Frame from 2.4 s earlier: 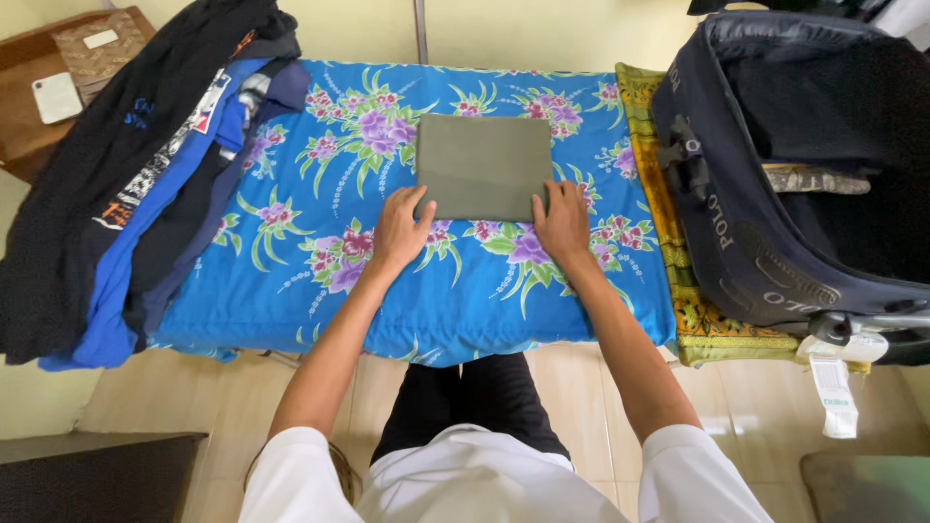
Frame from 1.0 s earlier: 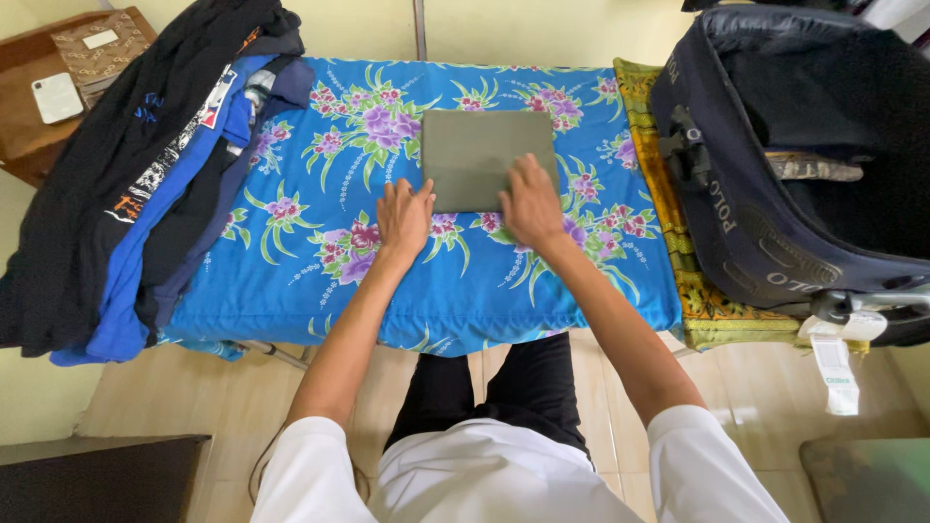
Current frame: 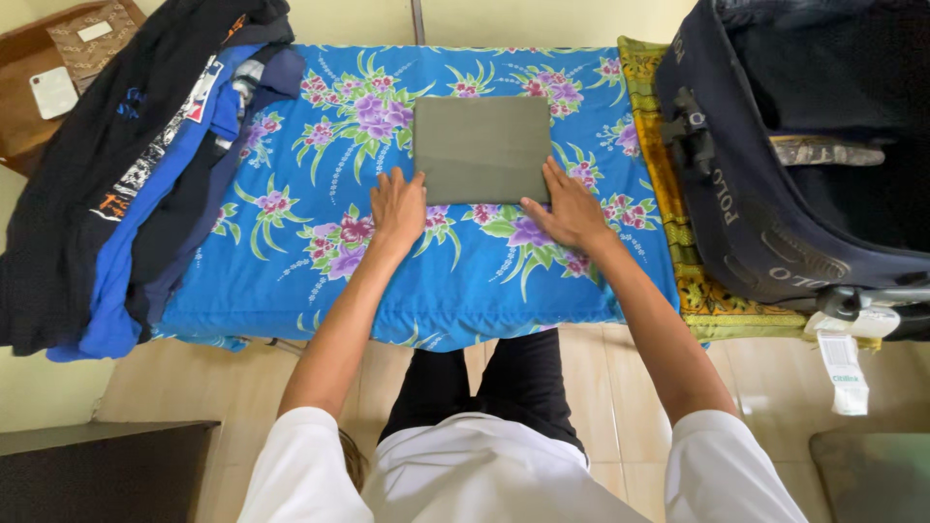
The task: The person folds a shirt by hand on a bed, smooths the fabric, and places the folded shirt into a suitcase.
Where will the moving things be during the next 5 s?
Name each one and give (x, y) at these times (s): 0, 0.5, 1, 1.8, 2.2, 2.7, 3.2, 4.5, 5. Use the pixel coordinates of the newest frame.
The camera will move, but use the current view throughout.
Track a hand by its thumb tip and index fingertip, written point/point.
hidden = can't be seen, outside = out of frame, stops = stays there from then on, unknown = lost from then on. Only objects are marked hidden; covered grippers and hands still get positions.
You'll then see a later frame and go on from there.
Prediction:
olive green folded T-shirt: (481, 151) (481, 151) (481, 149) (478, 152) (476, 146) (467, 144) (475, 121) (484, 154) (489, 140)
left hand: (423, 191)/(420, 175) (538, 145)/(526, 149) (572, 163)/(540, 145) (540, 156)/(535, 137) (536, 147)/(520, 112) (501, 140)/(498, 94) (479, 119)/(476, 57) (424, 152)/(423, 113) (421, 138)/(408, 119)
right hand: (524, 201)/(552, 160) (576, 182)/(555, 162) (588, 169)/(576, 164) (584, 174)/(571, 163) (564, 168)/(558, 156) (520, 155)/(518, 152) (490, 149)/(485, 146) (553, 132)/(542, 105) (545, 146)/(564, 122)

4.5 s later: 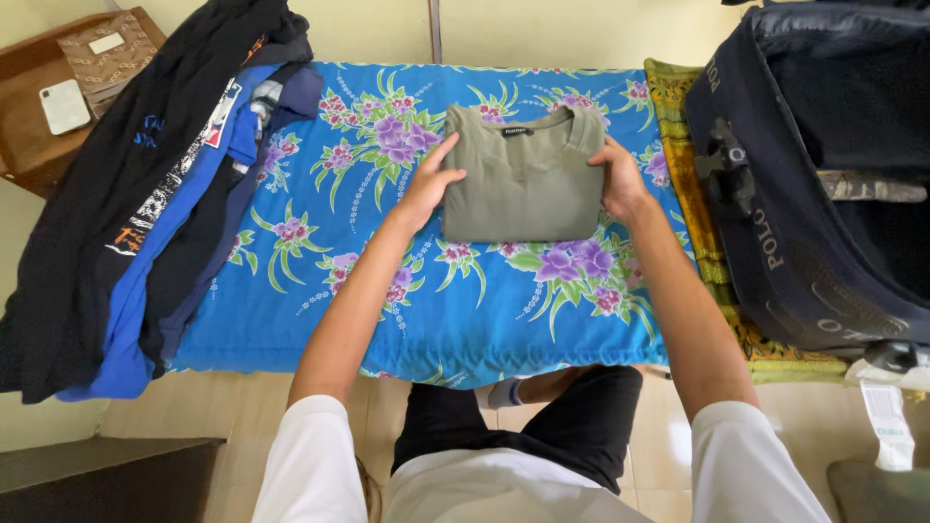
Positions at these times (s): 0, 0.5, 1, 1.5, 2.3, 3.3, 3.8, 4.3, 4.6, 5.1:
left hand: (459, 176)/(458, 135) (453, 159)/(440, 139) (465, 198)/(453, 191) (481, 190)/(467, 162) (509, 192)/(482, 158) (501, 162)/(472, 133) (487, 127)/(456, 102) (474, 135)/(447, 101) (512, 194)/(505, 159) (509, 207)/(491, 161)
right hand: (595, 157)/(583, 128) (581, 167)/(602, 142) (588, 196)/(600, 186) (584, 197)/(600, 172) (535, 162)/(573, 133) (535, 145)/(563, 113) (538, 143)/(564, 112) (547, 142)/(561, 110) (519, 191)/(520, 159) (564, 196)/(573, 161)

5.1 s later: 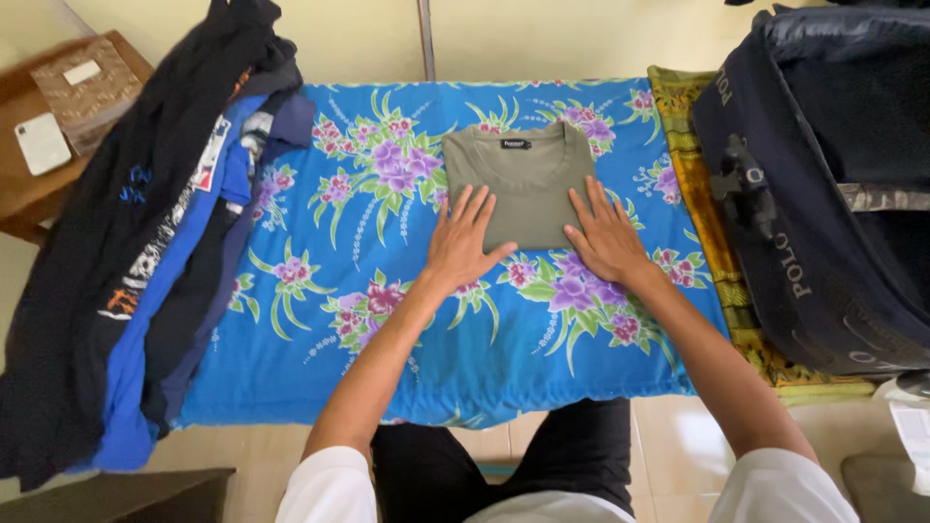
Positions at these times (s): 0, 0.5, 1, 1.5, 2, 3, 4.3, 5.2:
olive green folded T-shirt: (520, 189) (520, 189) (520, 189) (520, 189) (521, 188) (518, 196) (521, 216) (521, 216)
left hand: (512, 242)/(490, 195) (518, 256)/(491, 195) (510, 237)/(494, 198) (505, 233)/(483, 195) (466, 236)/(452, 223) (453, 229)/(442, 222) (492, 253)/(467, 215) (478, 173)/(449, 145)
right hand: (569, 227)/(576, 189) (567, 228)/(577, 191) (567, 228)/(576, 191) (569, 227)/(584, 189) (584, 224)/(596, 204) (592, 224)/(601, 210) (542, 203)/(572, 170) (548, 201)/(572, 171)

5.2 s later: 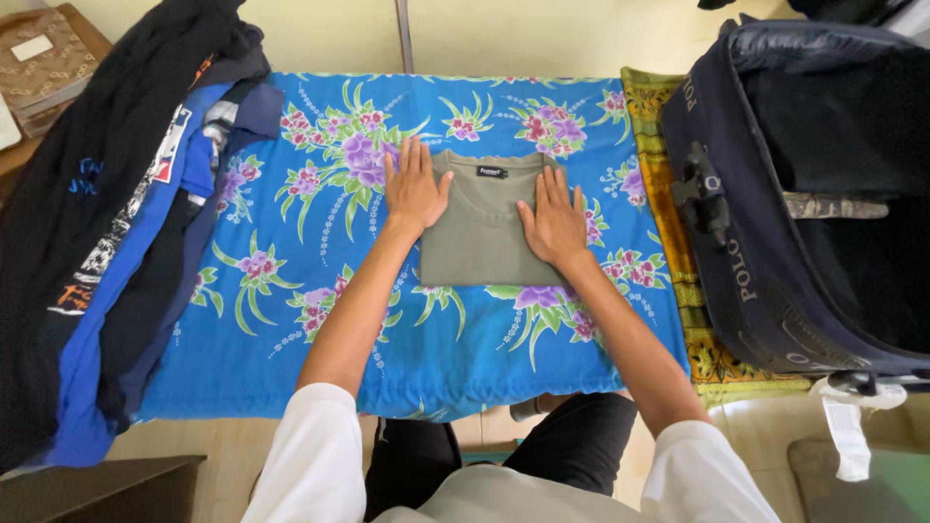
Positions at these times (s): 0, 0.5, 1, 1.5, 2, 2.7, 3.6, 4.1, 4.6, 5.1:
left hand: (451, 175)/(423, 146) (475, 260)/(463, 216) (469, 266)/(446, 216) (469, 267)/(444, 215) (467, 268)/(443, 216) (469, 270)/(446, 219) (468, 267)/(432, 225) (450, 236)/(414, 216) (432, 222)/(419, 204) (436, 232)/(446, 200)
right hand: (520, 207)/(544, 177) (489, 272)/(490, 226) (571, 262)/(574, 226) (535, 217)/(554, 179) (479, 253)/(479, 217) (516, 263)/(529, 220) (551, 256)/(579, 227) (557, 235)/(583, 215) (558, 228)/(562, 195) (557, 236)/(556, 197)

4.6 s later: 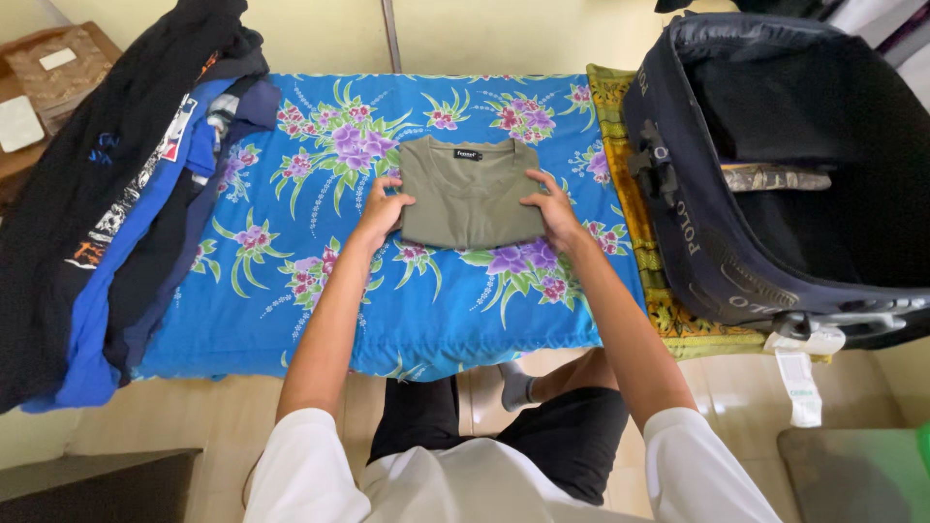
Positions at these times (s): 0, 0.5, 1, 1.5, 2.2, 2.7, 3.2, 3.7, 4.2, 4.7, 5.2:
olive green folded T-shirt: (469, 195) (471, 197) (470, 200) (474, 200) (511, 233) (527, 245) (551, 252) (577, 242) (624, 211) (690, 228) (761, 247)
left hand: (411, 200)/(399, 186) (414, 208)/(423, 179) (413, 207)/(419, 175) (423, 210)/(422, 173) (457, 237)/(462, 191) (471, 250)/(477, 203) (489, 251)/(500, 204) (511, 242)/(521, 189) (541, 210)/(554, 154) (613, 212)/(632, 156) (685, 224)/(709, 165)
right hand: (524, 202)/(528, 174) (523, 209)/(523, 176) (523, 213)/(522, 180) (529, 213)/(527, 179) (570, 260)/(565, 219) (585, 279)/(591, 223) (610, 290)/(620, 231) (641, 279)/(651, 216) (701, 253)/(722, 179) (771, 275)/(790, 209) (850, 291)/(857, 231)

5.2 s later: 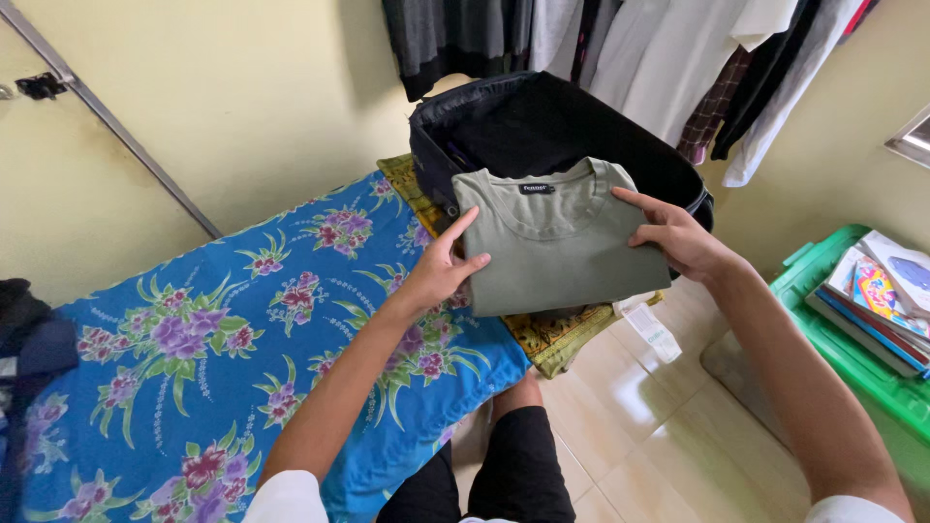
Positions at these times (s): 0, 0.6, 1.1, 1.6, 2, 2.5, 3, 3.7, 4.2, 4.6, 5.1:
olive green folded T-shirt: (558, 241) (591, 206) (593, 159) (553, 111) (536, 103) (522, 118) (516, 123) stops
left hand: (490, 257)/(480, 203) (522, 233)/(511, 186) (535, 204)/(524, 151) (511, 175)/(495, 122) (494, 162)/(480, 114) (491, 163)/(473, 132) (486, 153)/(467, 137) (504, 168)/(463, 135) (504, 177)/(469, 129) (470, 143)/(467, 143) (446, 186)/(439, 188)
right hand: (633, 240)/(612, 193) (660, 197)/(631, 158) (653, 157)/(629, 113) (614, 113)/(590, 71) (592, 101)/(568, 64) (568, 114)/(548, 76) (565, 131)/(563, 115) (541, 132)/(545, 107) (547, 129)/(549, 120) (549, 136)/(554, 137) (547, 177)/(551, 175)

